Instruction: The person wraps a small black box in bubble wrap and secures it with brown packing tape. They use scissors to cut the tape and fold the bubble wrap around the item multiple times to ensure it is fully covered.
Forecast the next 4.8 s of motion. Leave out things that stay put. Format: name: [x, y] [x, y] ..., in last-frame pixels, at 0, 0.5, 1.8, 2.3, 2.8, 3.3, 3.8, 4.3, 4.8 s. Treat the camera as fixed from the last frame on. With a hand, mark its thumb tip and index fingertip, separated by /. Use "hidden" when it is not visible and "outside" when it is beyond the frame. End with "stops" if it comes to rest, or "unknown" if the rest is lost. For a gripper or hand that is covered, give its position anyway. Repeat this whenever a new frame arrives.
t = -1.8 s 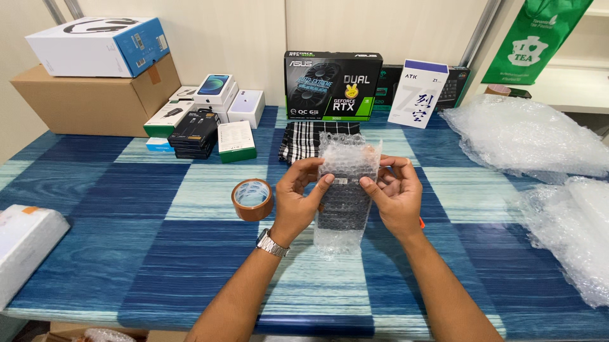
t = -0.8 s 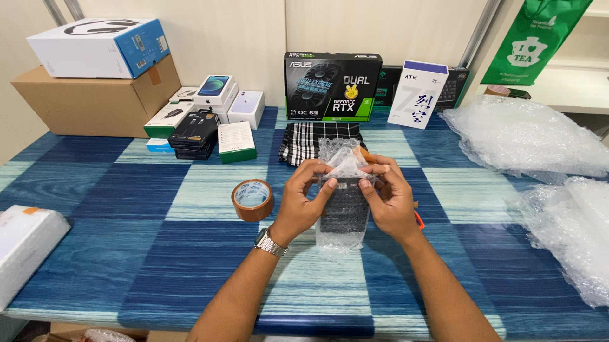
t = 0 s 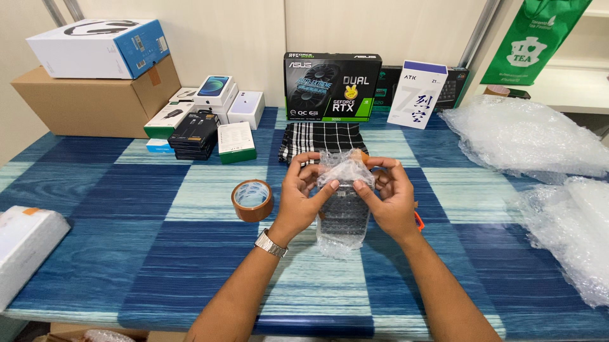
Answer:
small black box in bubble wrap: [344, 205] [345, 213] [345, 223] [352, 226] [357, 226] [350, 180] [350, 170] stops
short strip of brown tape: [358, 155] [355, 160] [354, 158] [354, 154] [351, 153] [362, 176] [348, 180] [353, 182] [352, 184]
left hand: [336, 182]/[317, 159] [346, 197]/[346, 174] [341, 189]/[342, 182] [339, 193]/[343, 189] [338, 209]/[351, 194] [337, 187]/[341, 167] [340, 187]/[345, 167] [343, 190]/[350, 170] [342, 191]/[351, 172]
right hand: [356, 180]/[367, 165] [358, 183]/[359, 173] [354, 186]/[350, 177] [350, 190]/[361, 160] [348, 196]/[360, 165] [366, 179]/[385, 163] [351, 181]/[368, 171] [347, 184]/[365, 170] [347, 182]/[367, 165]

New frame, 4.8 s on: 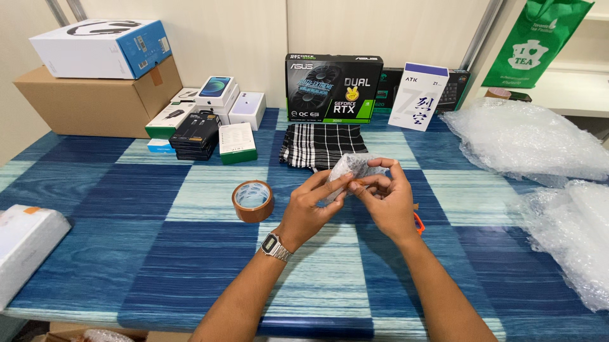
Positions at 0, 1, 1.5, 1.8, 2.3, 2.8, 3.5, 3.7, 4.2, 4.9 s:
small black box in bubble wrap: [350, 171] [332, 156] [372, 145] [332, 164] [333, 159] [336, 172] [323, 183] [332, 176] [335, 195] [335, 213]
brown packing tape roll: [253, 200] [253, 200] [253, 200] [253, 200] [253, 200] [253, 200] [253, 200] [253, 200] [253, 200] [276, 185]
short strip of brown tape: [354, 185] [318, 157] hidden hidden hidden hidden hidden hidden hidden hidden
left hand: [344, 193]/[353, 174] [316, 169]/[307, 146] [341, 184]/[322, 149] [346, 201]/[343, 181] [331, 182]/[334, 169] [325, 173]/[302, 147] [284, 149]/[273, 152] [302, 160]/[290, 158] [322, 192]/[312, 180] [289, 187]/[262, 162]
right hand: [349, 183]/[368, 166] [335, 210]/[335, 224] [364, 173]/[370, 161] [354, 181]/[371, 178] [345, 195]/[351, 180] [356, 179]/[353, 169] [346, 191]/[342, 181] [353, 186]/[352, 177] [346, 196]/[350, 187] [343, 221]/[357, 210]

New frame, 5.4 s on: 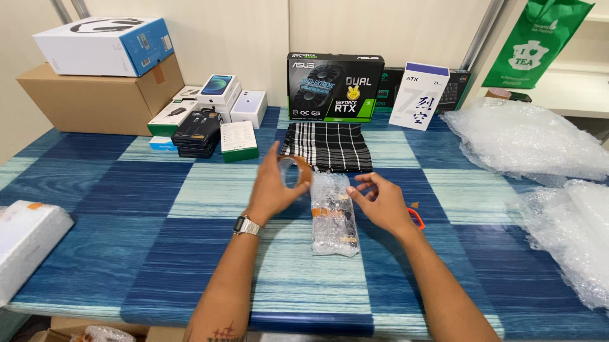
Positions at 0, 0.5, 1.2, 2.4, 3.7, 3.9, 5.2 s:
brown packing tape roll: [293, 173] [340, 180] [337, 189] [331, 192] [343, 200] [345, 202] [345, 209]
left hand: [306, 186]/[275, 145] [342, 202]/[336, 138] [341, 207]/[343, 166] [336, 206]/[338, 168] [351, 211]/[351, 179] [350, 225]/[350, 183] [352, 224]/[363, 182]
right hand: [350, 192]/[358, 182] [350, 179]/[353, 154] [349, 175]/[352, 177] [349, 180]/[351, 183] [356, 175]/[357, 176] [358, 174]/[358, 174] [362, 188]/[369, 153]

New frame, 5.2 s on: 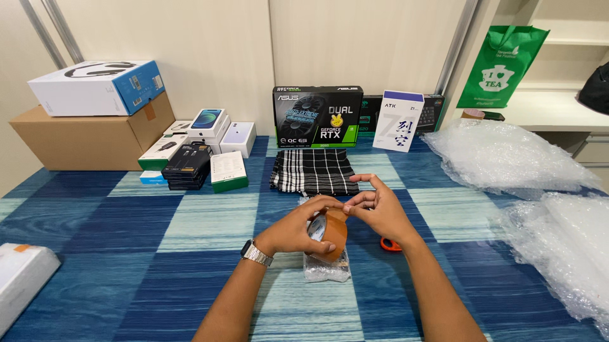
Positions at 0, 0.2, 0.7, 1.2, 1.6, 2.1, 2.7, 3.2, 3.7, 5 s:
brown packing tape roll: [327, 234] [325, 234] [317, 224] [311, 225] [316, 231] [314, 232] [310, 229] [265, 217] [254, 218] [254, 218]
orange-handled scissors: [390, 243] [390, 243] [387, 228] [370, 224] [366, 229] [365, 228] [370, 223] [386, 223] [398, 232] [398, 232]
short strip of brown tape: hidden hidden hidden hidden hidden hidden [327, 197] [322, 191] [317, 185] [336, 197]
left hand: [336, 248]/[345, 206] [333, 247]/[342, 203] [323, 236]/[327, 192] [316, 233]/[319, 190] [319, 241]/[326, 200] [317, 241]/[327, 199] [316, 238]/[323, 193] [278, 224]/[273, 188] [311, 205]/[313, 180] [327, 215]/[330, 192]
right hand: [346, 211]/[350, 178] [355, 204]/[365, 173] [390, 242]/[394, 233] [371, 236]/[366, 221] [364, 250]/[359, 227] [366, 252]/[363, 228] [367, 249]/[367, 228] [393, 237]/[394, 230] [376, 214]/[378, 197] [341, 202]/[347, 187]

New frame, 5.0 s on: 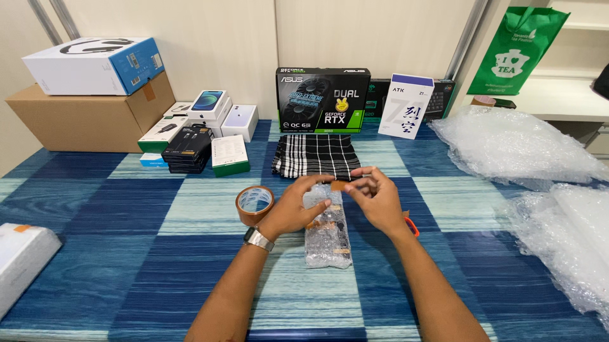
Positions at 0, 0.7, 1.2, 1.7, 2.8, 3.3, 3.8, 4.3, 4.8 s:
small black box in bubble wrap: [327, 230] [325, 214] [336, 186] [336, 188] [333, 191] stops
short strip of brown tape: [339, 185] [361, 167] [365, 146] [362, 144] [355, 147] stops
left hand: [329, 204]/[333, 180] [319, 204]/[310, 213] [326, 188]/[310, 166] [323, 180]/[317, 161] [313, 174]/[305, 165] [308, 171]/[314, 167] [309, 170]/[311, 165] [311, 172]/[312, 166] [329, 184]/[320, 171]
right hand: [344, 190]/[350, 175] [343, 203]/[357, 175] [352, 183]/[370, 162] [349, 182]/[365, 168] [347, 186]/[360, 168] stops

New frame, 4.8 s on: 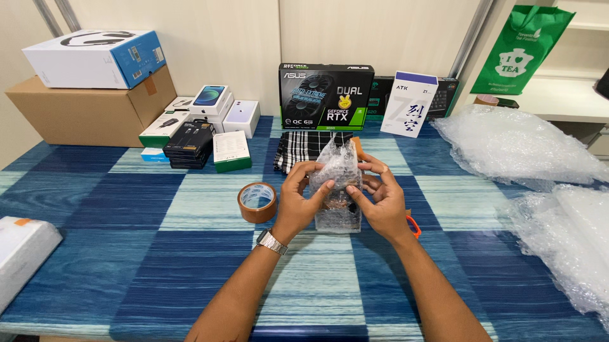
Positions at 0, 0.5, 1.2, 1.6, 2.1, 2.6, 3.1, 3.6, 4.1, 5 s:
small black box in bubble wrap: [338, 192] [338, 194] [339, 198] [340, 201] [340, 202] [340, 203] [341, 203] [339, 206] [341, 206] [331, 201]
short strip of brown tape: [356, 144] [353, 146] [348, 158] [346, 162] [341, 158] [342, 158] [343, 158] [344, 162] [344, 164] [354, 157]
left hand: [332, 182]/[323, 168] [332, 183]/[326, 172] [337, 189]/[332, 180] [340, 190]/[334, 185] [341, 191]/[333, 185] [341, 189]/[335, 183] [334, 182]/[331, 180] [339, 190]/[346, 174] [332, 190]/[348, 183] [336, 191]/[342, 182]
right hand: [348, 186]/[359, 166] [350, 187]/[351, 168] [347, 188]/[350, 182] [347, 187]/[352, 187] [347, 188]/[351, 166] [349, 188]/[348, 177] [348, 188]/[349, 178] [349, 189]/[349, 180] [361, 173]/[346, 172] [344, 182]/[358, 163]

